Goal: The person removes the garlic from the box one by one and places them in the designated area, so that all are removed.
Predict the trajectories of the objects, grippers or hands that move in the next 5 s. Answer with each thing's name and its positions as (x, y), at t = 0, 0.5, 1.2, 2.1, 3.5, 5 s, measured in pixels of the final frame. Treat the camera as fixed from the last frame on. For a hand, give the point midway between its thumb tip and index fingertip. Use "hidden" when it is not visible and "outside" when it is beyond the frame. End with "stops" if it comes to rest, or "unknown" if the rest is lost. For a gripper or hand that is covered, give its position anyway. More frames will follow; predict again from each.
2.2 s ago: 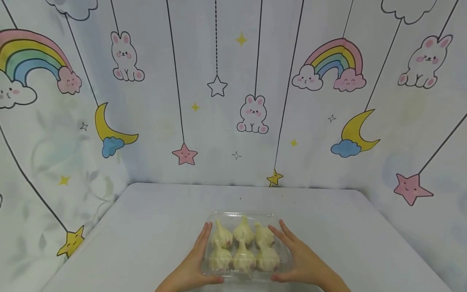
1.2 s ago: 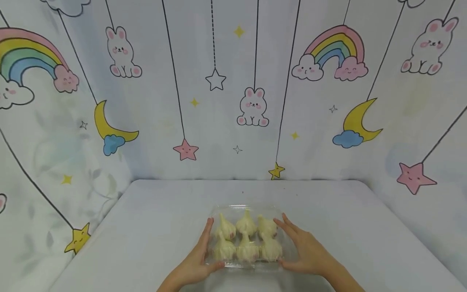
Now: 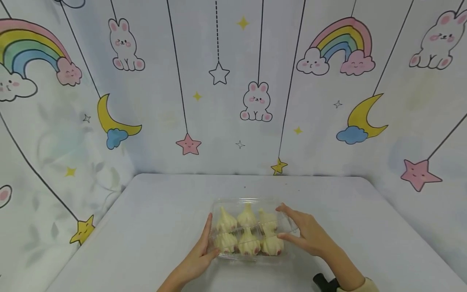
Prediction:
right hand: (279, 221) (279, 219) (278, 219) (285, 196) (286, 186) (280, 190)

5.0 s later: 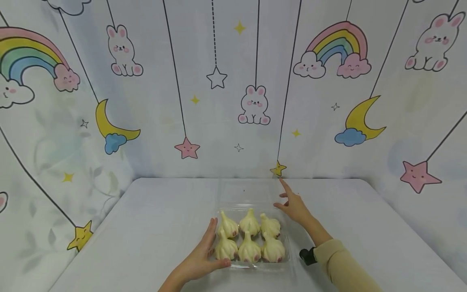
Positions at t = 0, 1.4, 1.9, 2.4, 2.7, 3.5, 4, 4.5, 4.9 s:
right hand: (279, 193) (277, 195) (270, 200) (261, 206) (256, 207) (241, 211) (232, 213) (226, 215) (226, 217)

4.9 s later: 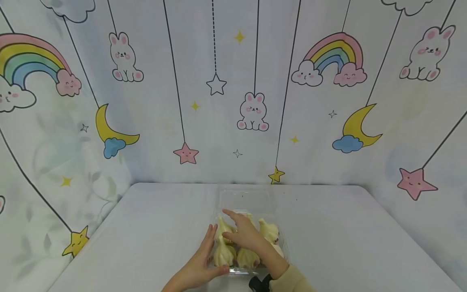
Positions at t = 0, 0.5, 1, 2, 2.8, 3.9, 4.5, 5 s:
garlic bulb: (224, 230) (223, 229) (223, 229) (229, 223) (235, 221) (253, 219) (266, 219) (276, 217)
right hand: (224, 223) (222, 226) (222, 228) (224, 222) (231, 217) (252, 216) (266, 215) (276, 213)

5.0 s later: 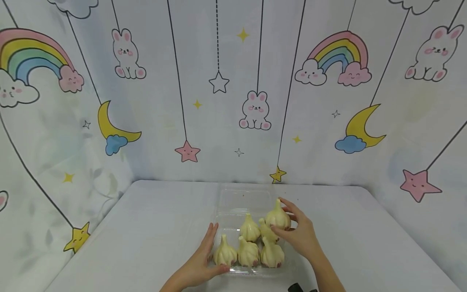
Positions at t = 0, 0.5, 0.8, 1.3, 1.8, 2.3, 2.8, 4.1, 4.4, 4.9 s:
garlic bulb: (278, 217) (287, 217) (293, 216) (299, 215) (298, 219) (298, 224) stops
right hand: (277, 213) (287, 213) (294, 211) (299, 212) (299, 216) (299, 221) (299, 222) (301, 215) stops

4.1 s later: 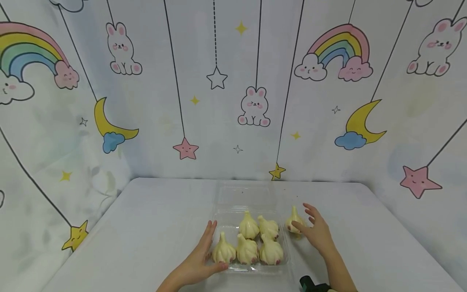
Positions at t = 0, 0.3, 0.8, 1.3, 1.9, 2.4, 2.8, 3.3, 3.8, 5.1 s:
right hand: (300, 212) (299, 211) (297, 211) (293, 212) (284, 213) (278, 213) (271, 215) (263, 220) (256, 222) (240, 222)

